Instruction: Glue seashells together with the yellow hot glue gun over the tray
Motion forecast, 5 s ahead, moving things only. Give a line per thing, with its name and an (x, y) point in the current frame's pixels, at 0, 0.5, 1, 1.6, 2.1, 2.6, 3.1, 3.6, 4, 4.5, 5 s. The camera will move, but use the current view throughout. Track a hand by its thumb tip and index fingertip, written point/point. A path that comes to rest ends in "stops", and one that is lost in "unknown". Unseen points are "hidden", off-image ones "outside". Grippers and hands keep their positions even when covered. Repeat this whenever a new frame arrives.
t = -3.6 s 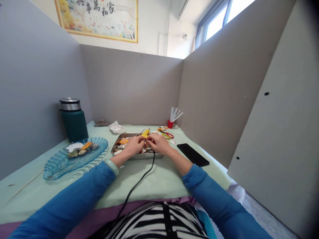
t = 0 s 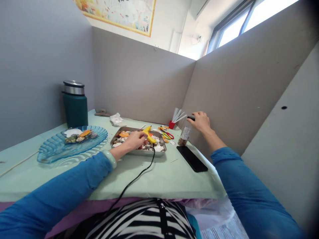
small glued seashell piece: hidden hidden hidden hidden hidden (138, 125) (139, 132) (137, 132) (138, 133) (137, 131) (137, 130)
left hand: (145, 138)/(148, 138) (146, 136)/(148, 134) (143, 135)/(145, 133) (143, 135)/(145, 137) (130, 123)/(133, 122) (138, 124)/(141, 125) (138, 132)/(143, 133) (136, 133)/(139, 133) (136, 133)/(140, 133) (136, 131)/(140, 131) (135, 131)/(140, 130)
right hand: (188, 119)/(192, 115) (151, 137)/(151, 137) (149, 137)/(148, 136) (147, 131)/(144, 130) (136, 120)/(136, 121) (140, 123)/(139, 122) (141, 131)/(140, 132) (141, 131)/(139, 134) (141, 131)/(139, 134) (140, 130)/(139, 132) (139, 131)/(137, 132)

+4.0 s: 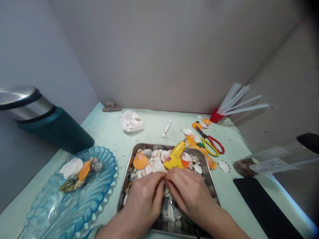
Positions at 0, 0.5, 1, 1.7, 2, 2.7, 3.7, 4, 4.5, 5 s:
small glued seashell piece: (165, 181) (163, 178) (162, 175) (161, 197) (164, 191) (156, 187) (164, 206) (162, 208) (157, 199) (163, 200)
left hand: (161, 183)/(168, 178) (160, 180)/(168, 172) (159, 180)/(168, 173) (160, 198)/(166, 190) (163, 189)/(167, 184) (163, 183)/(159, 188) (168, 201)/(165, 199) (166, 201)/(165, 199) (155, 198)/(159, 197) (163, 199)/(165, 194)
right hand: (171, 181)/(167, 184) (168, 182)/(167, 180) (168, 182)/(163, 183) (170, 201)/(163, 206) (173, 192)/(168, 199) (167, 188)/(162, 194) (172, 210)/(167, 212) (171, 206)/(167, 210) (163, 202)/(160, 205) (170, 204)/(167, 201)

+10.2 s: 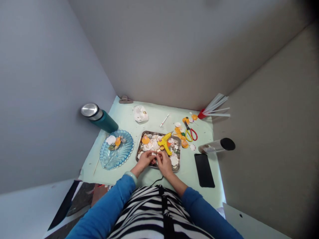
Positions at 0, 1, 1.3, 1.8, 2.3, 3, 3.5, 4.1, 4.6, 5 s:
yellow hot glue gun: (164, 142) (164, 142) (164, 142) (164, 142) (164, 142) (164, 142) (165, 141) (167, 150) (164, 158) (163, 157)
left hand: (157, 156)/(157, 153) (156, 154)/(157, 153) (157, 155)/(158, 153) (157, 155)/(157, 154) (157, 155)/(157, 154) (157, 155)/(157, 155) (155, 153)/(153, 151) (153, 152)/(153, 150) (152, 151)/(151, 150) (152, 151)/(150, 150)
right hand: (159, 156)/(157, 155) (159, 156)/(158, 157) (159, 156)/(158, 157) (158, 157)/(157, 158) (157, 157)/(156, 157) (158, 158)/(156, 157) (167, 149)/(168, 143) (165, 155)/(166, 163) (161, 164)/(162, 163) (161, 163)/(162, 160)

